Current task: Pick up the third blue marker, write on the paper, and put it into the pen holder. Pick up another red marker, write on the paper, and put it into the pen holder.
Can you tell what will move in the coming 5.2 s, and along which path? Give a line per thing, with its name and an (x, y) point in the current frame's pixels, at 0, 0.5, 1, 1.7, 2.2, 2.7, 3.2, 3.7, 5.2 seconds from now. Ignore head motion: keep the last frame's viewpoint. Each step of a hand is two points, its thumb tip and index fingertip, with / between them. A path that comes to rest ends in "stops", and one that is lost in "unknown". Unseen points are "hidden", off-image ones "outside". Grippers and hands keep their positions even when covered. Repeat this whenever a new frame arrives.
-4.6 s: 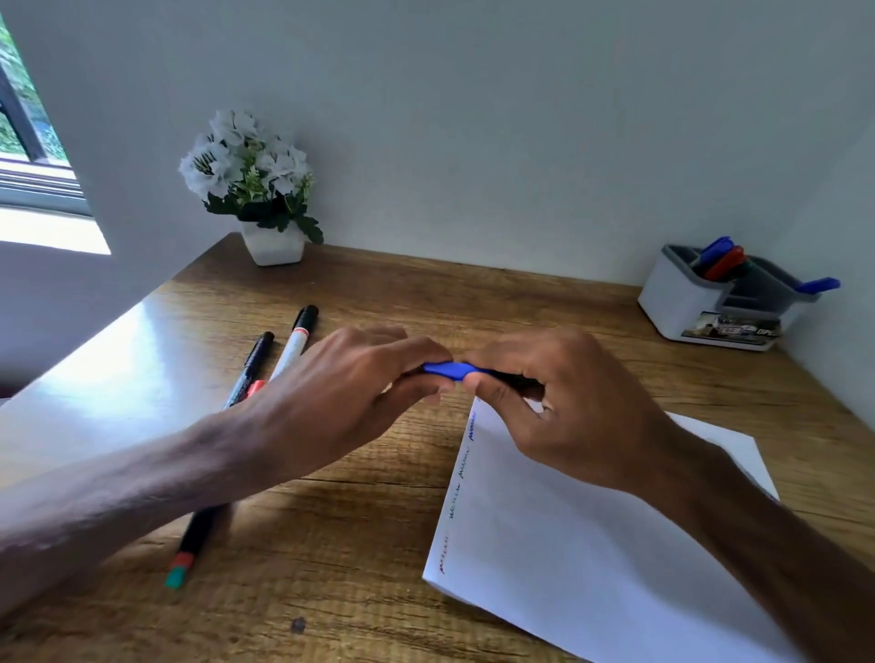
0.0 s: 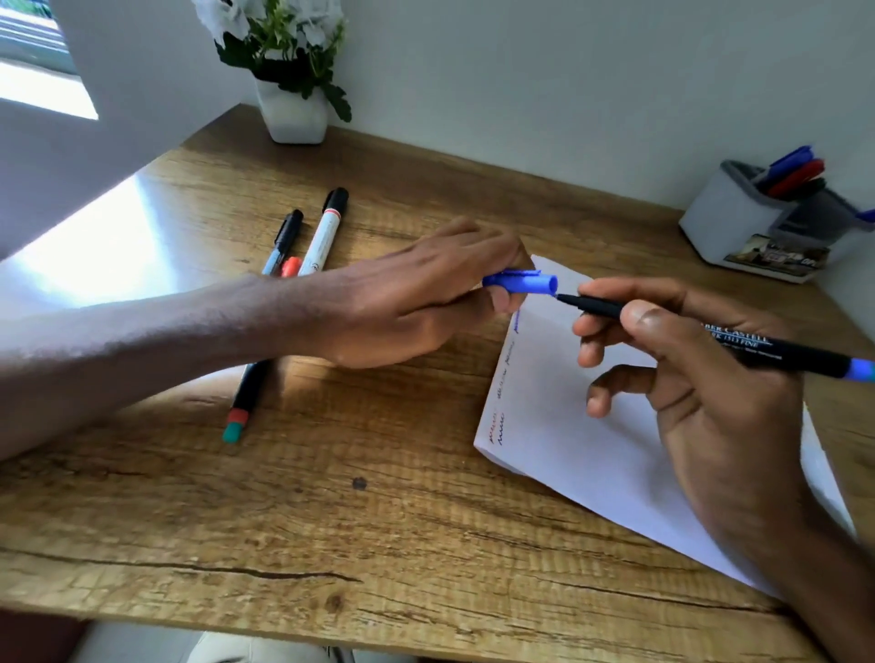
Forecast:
blue-capped marker: (731, 340) (685, 338) (646, 326) (605, 249) (727, 243) outside outside (867, 212) (867, 212)
right hand: (643, 310)/(599, 295) (599, 316)/(587, 305) (582, 322)/(575, 320) (662, 253)/(663, 241) (756, 218)/(718, 237) outside outside outside (532, 339)/(519, 347)

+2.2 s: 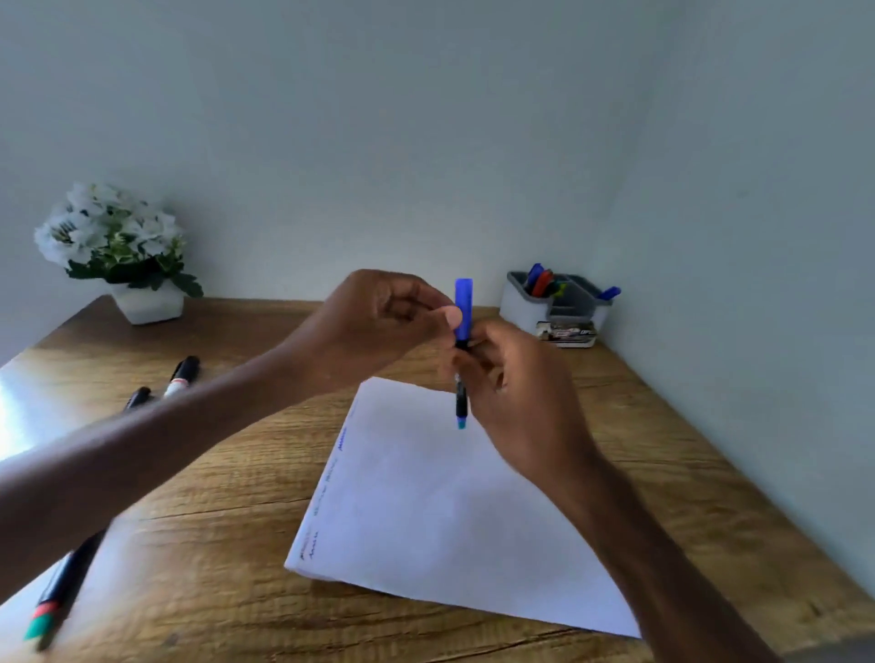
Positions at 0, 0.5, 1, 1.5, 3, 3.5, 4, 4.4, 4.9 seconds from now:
blue-capped marker: (462, 351) (625, 224) (617, 279) (598, 293) stops
red-capped marker: (79, 554) (79, 554) (79, 554) (79, 554) (79, 554) (79, 554) (79, 554) (55, 539) (220, 416)
thin black marker: (134, 402) (134, 402) (134, 402) (134, 402) (134, 402) (144, 450) (214, 410) (203, 400) (203, 400)
white marker with black cap: (178, 384) (178, 384) (178, 384) (178, 384) (178, 384) (191, 403) (246, 375) (231, 375) (231, 375)
left hand: (454, 317)/(456, 320) (484, 426)/(500, 405) (483, 428)/(501, 406) (483, 426)/(502, 405) (165, 381)/(223, 365) (224, 399)/(236, 372) (267, 358)/(271, 347) (148, 451)/(118, 441) (278, 333)/(269, 346)
right hand: (454, 339)/(454, 349) (628, 220)/(630, 213) (616, 278)/(630, 264) (612, 299)/(622, 263) (353, 453)/(342, 463) (351, 449)/(342, 463) (351, 451)/(342, 467) (345, 451)/(341, 461) (374, 404)/(350, 417)

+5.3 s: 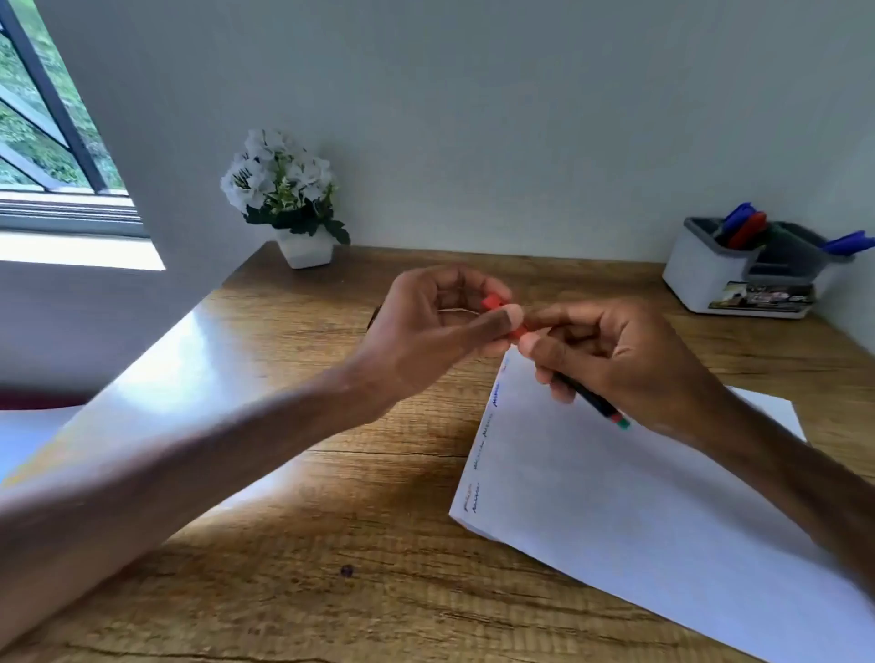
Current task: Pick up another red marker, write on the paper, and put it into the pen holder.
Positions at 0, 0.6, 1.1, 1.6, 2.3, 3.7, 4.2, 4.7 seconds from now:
red-capped marker: (554, 366) (543, 387) (580, 316) (595, 329) (569, 429) (555, 447) (554, 443) (553, 439)
left hand: (511, 320)/(501, 308) (508, 380)/(495, 366) (467, 348)/(474, 347) (489, 467)/(522, 386) (479, 465)/(516, 392) (475, 468)/(513, 397) (475, 469)/(507, 389) (477, 471)/(514, 393)
right hand: (531, 339)/(515, 332) (523, 382)/(492, 367) (597, 301)/(565, 291) (552, 307)/(534, 319) (513, 466)/(509, 468) (494, 477)/(495, 485) unknown

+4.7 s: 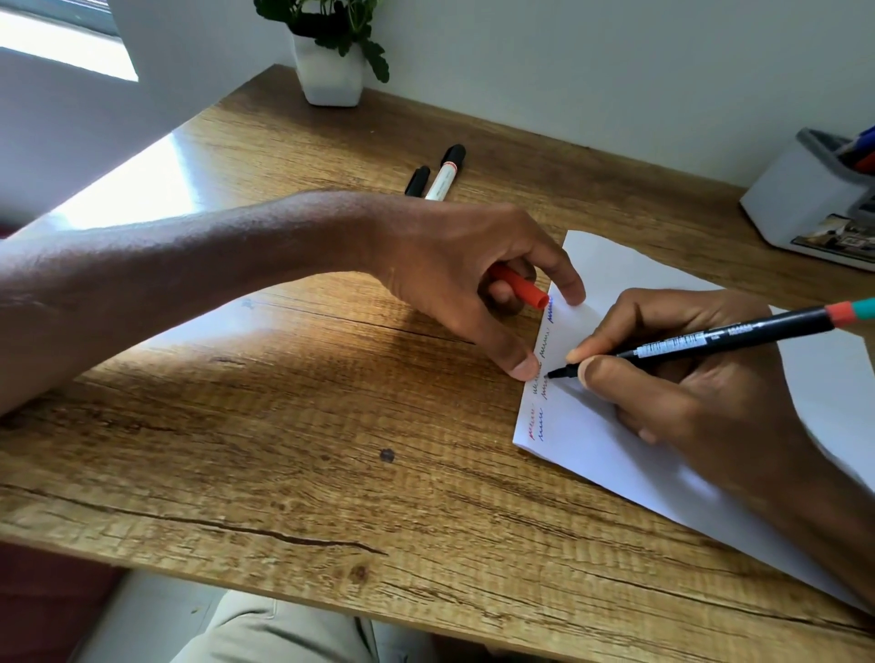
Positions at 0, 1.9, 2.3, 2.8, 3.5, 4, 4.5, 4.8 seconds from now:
red-capped marker: (711, 340) (726, 279) (718, 294) (686, 207) outside outside outside outside
left hand: (542, 371)/(584, 295) (583, 262)/(606, 230) (597, 270)/(645, 243) (592, 201)/(594, 201) (791, 293)/(814, 250) (762, 333)/(787, 310) stops
right hand: (572, 370)/(571, 381) (659, 271)/(661, 261) (644, 292)/(661, 284) (735, 219)/(737, 198) outside outside outside outside

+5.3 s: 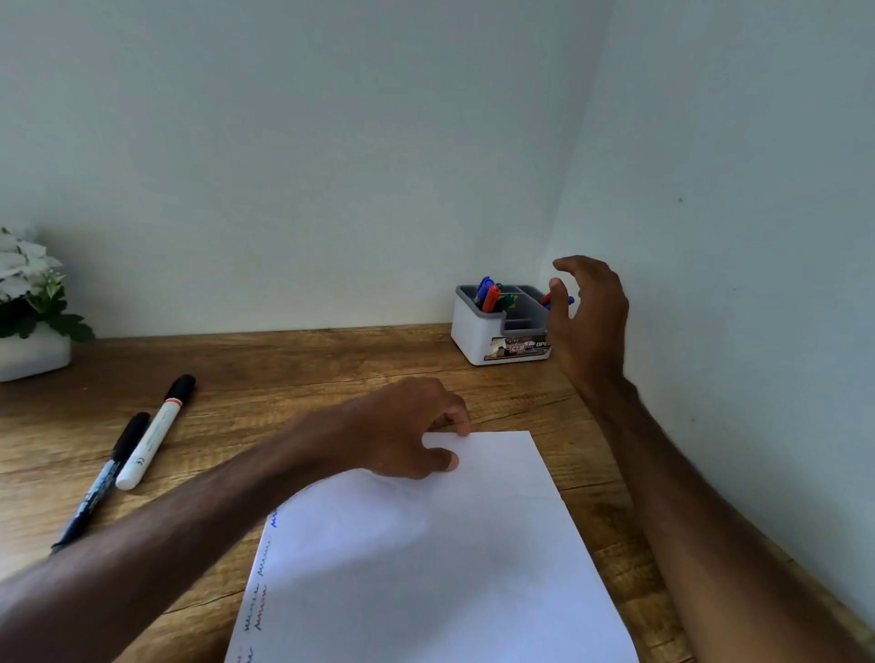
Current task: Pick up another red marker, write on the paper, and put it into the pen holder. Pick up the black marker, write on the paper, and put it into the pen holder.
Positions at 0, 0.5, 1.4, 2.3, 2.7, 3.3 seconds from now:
thin black marker: (104, 478) (104, 478) (104, 478) (72, 474) (252, 458) (311, 455)
left hand: (461, 453)/(476, 425) (430, 432)/(437, 408) (127, 397)/(75, 422) (114, 422)/(86, 439) (237, 423)/(241, 423) (273, 458)/(279, 442)
right hand: (555, 281)/(559, 264) (423, 309)/(410, 306) (283, 478)/(264, 486) (279, 478)/(262, 483) (265, 430)/(265, 453) (291, 457)/(269, 454)

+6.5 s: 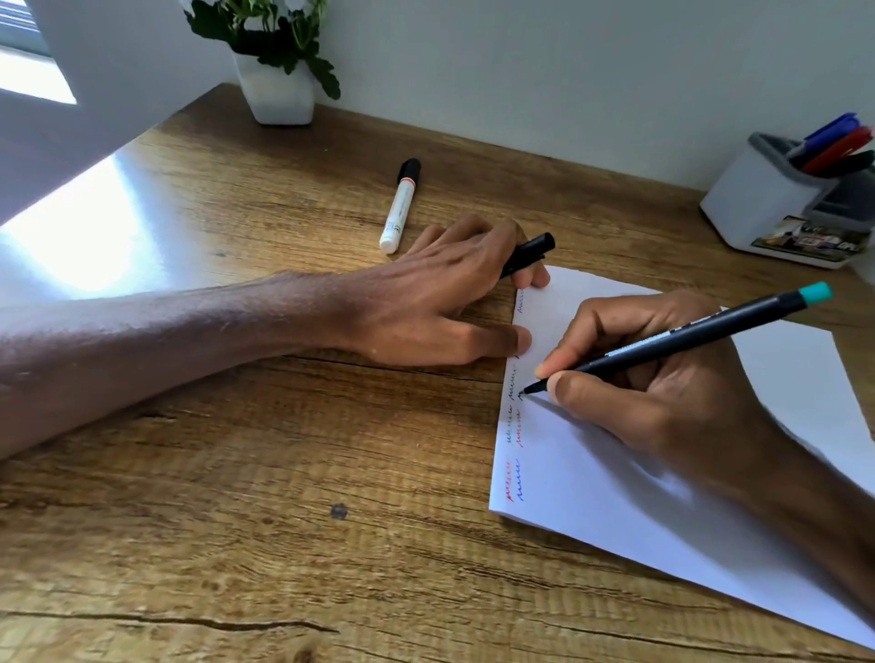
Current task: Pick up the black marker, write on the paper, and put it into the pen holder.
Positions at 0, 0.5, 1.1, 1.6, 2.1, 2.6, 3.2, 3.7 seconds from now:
thin black marker: hidden hidden (673, 328) (683, 318) (757, 285) (693, 282) (668, 279) (695, 194)

